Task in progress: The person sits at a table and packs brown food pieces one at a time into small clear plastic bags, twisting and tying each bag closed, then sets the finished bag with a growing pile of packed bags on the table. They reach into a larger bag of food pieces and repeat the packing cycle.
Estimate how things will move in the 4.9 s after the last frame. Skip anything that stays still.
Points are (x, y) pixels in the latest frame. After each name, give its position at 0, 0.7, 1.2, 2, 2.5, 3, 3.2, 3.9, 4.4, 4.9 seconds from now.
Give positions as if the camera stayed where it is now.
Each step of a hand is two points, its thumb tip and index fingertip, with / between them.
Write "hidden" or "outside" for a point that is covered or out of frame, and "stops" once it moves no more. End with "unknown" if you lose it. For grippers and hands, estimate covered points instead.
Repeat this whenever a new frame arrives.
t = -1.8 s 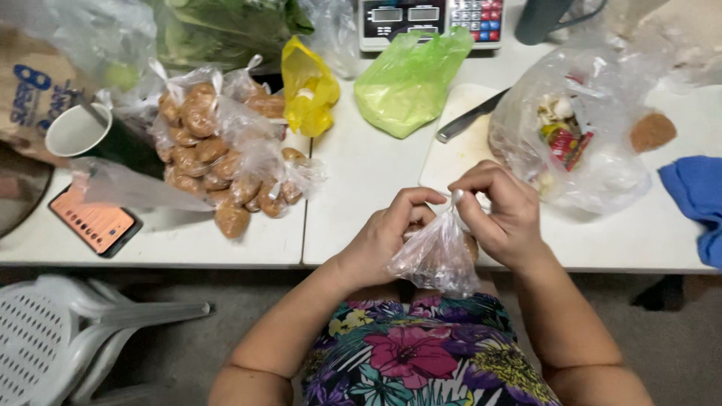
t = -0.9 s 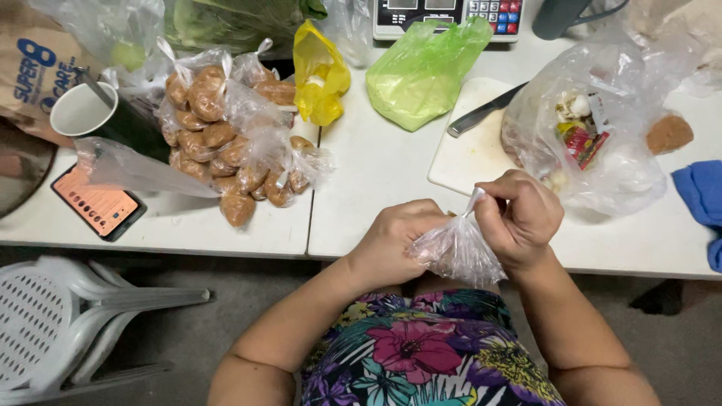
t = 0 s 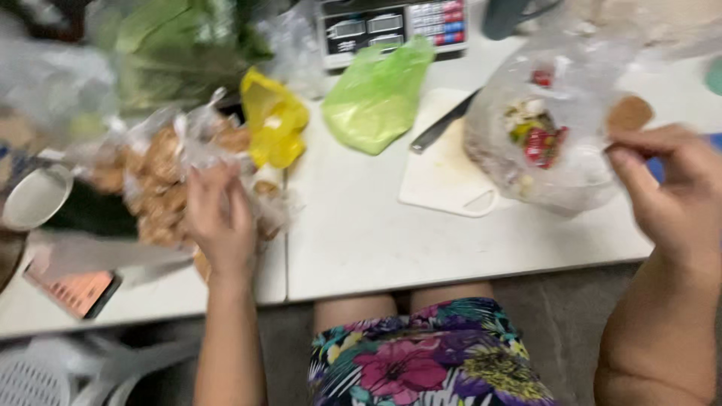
small clear bag of brown food: (229, 197) (223, 216) stops
small clear bag of brown food: hidden hidden hidden (402, 214) (425, 211) (412, 242) (415, 238) (431, 239) (415, 248) (426, 234)
left hand: (233, 188)/(235, 173) (326, 211)/(324, 206) (327, 206)/(326, 202) (432, 200)/(419, 172) (419, 274)/(380, 173) (414, 247)/(421, 235) (428, 264)/(433, 231) (424, 251)/(422, 228) (426, 247)/(426, 225) (421, 242)/(421, 242)
right hand: (616, 154)/(624, 145) (623, 27)/outside unknown

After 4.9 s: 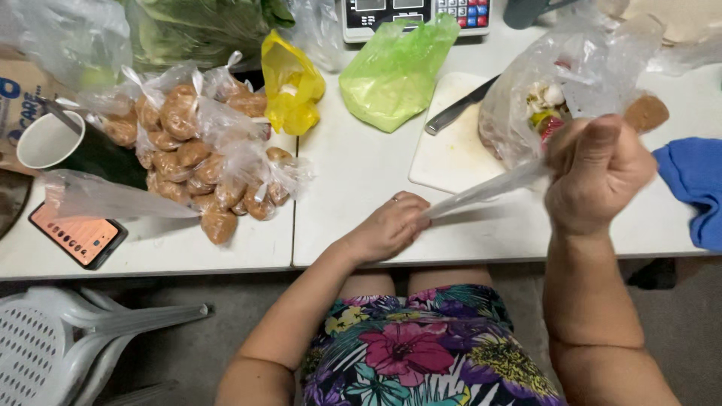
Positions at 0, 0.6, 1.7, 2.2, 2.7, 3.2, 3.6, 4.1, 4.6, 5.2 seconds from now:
small clear bag of brown food: (434, 214) (430, 263) (408, 226) (422, 237) (432, 255) (417, 270) (404, 257) (410, 255) (427, 252) (441, 240)
left hand: (426, 224)/(426, 225) (421, 271)/(411, 261) (413, 227)/(414, 219) (404, 239)/(402, 235) (405, 253)/(407, 246) (406, 229)/(404, 229) (407, 240)/(403, 239) (416, 242)/(412, 241) (417, 231)/(420, 224) (422, 240)/(431, 214)
right hand: (573, 131)/(559, 166) (466, 261)/(490, 274) (494, 191)/(486, 216) (409, 237)/(425, 212) (413, 255)/(426, 232) (419, 242)/(431, 231) (422, 245)/(436, 230) (427, 244)/(441, 231) (434, 225)/(432, 221) (449, 188)/(449, 187)

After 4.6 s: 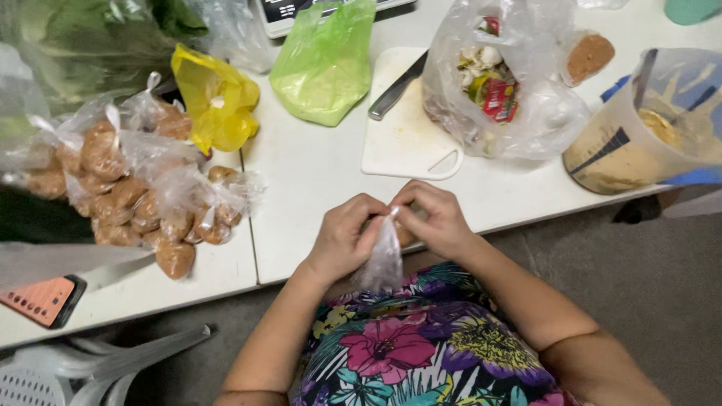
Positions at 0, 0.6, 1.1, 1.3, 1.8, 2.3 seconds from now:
small clear bag of brown food: (389, 241) (399, 227) (236, 190) (107, 175) (132, 181) hidden
plastic measuring jug of brown sauce: (645, 126) (645, 126) (645, 126) (645, 126) (645, 126) (701, 93)
left hand: (380, 220)/(382, 212) (389, 227)/(390, 200) (226, 191)/(208, 179) (100, 181)/(88, 182) (298, 147)/(291, 131) (402, 86)/(418, 70)
right hand: (399, 209)/(396, 206) (404, 169)/(403, 168) (395, 187)/(389, 168) (438, 190)/(434, 175) outside (705, 143)/(720, 165)

